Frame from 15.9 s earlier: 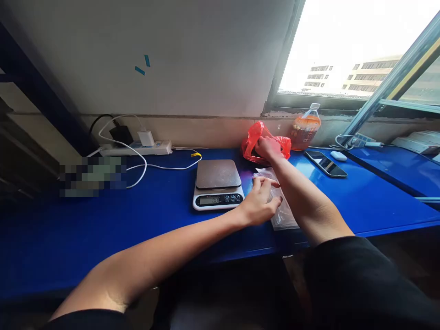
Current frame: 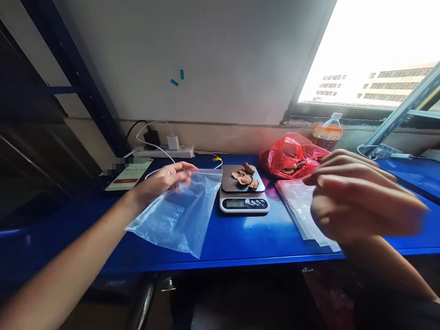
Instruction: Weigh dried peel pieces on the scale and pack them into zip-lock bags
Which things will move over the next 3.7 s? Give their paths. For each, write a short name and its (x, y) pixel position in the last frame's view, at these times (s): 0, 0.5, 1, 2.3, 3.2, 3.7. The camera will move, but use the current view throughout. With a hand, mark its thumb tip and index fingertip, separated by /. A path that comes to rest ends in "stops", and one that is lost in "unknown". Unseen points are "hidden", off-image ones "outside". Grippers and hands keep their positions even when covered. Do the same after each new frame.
single clear zip-lock bag: (180, 210) (217, 223) (236, 243) (219, 244) (231, 250) (210, 242)
left hand: (193, 174)/(197, 171) (236, 182)/(236, 180) (235, 189)/(235, 191) (232, 196)/(233, 198) (234, 199)/(230, 198) (232, 198)/(226, 202)
right hand: (307, 184)/(294, 177) (239, 184)/(239, 184) (235, 194)/(235, 196) (237, 200)/(237, 195) (237, 195)/(241, 197) (236, 194)/(232, 197)

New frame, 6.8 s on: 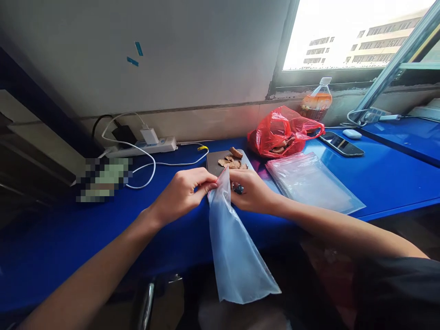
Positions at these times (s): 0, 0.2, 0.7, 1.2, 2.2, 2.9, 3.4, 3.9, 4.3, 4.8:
single clear zip-lock bag: (236, 244) (211, 254) (254, 236) (275, 201) (196, 216) (200, 227) (205, 213) (209, 209) (208, 206) (206, 187)
left hand: (214, 184)/(219, 188) (215, 185)/(220, 189) (204, 181)/(204, 182) (192, 172)/(213, 191) (208, 174)/(202, 154) (229, 222)/(239, 178) (227, 234)/(245, 184) (214, 225)/(240, 184) (225, 222)/(238, 181) (219, 209)/(215, 153)
right hand: (222, 189)/(223, 194) (225, 189)/(223, 194) (227, 186)/(231, 188) unknown

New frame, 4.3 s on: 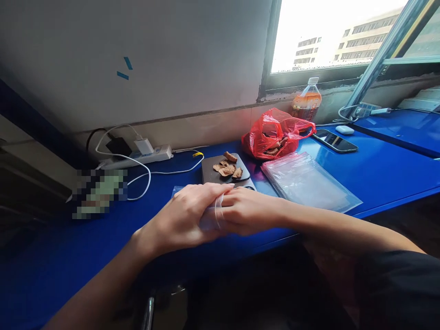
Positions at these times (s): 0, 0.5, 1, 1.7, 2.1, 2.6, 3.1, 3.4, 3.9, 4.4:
single clear zip-lock bag: (205, 214) (200, 196) (203, 202) (205, 202) (207, 204) (207, 212) (202, 201) (202, 202) (198, 201) (202, 200)
small brown dried peel piece: (237, 172) hidden hidden (240, 171) (223, 195) hidden hidden hidden hidden hidden
bunch of curled dried peel: (225, 170) (225, 170) (225, 170) (225, 170) (225, 170) (225, 170) (225, 171) (224, 171) (212, 196) hidden
left hand: (223, 229)/(233, 187) (215, 218)/(208, 161) (218, 220)/(217, 168) (220, 221)/(219, 168) (224, 225)/(220, 167) (222, 232)/(226, 170) (215, 218)/(212, 162) (217, 218)/(214, 164) (218, 210)/(213, 162) (218, 212)/(215, 163)
right hand: (220, 223)/(221, 226) (231, 180)/(227, 161) (238, 175)/(228, 168) (246, 171)/(239, 168) (229, 204)/(227, 201) (220, 223)/(215, 213) (225, 182)/(221, 172) (228, 180)/(223, 178) (220, 201)/(220, 205) (223, 188)/(217, 194)

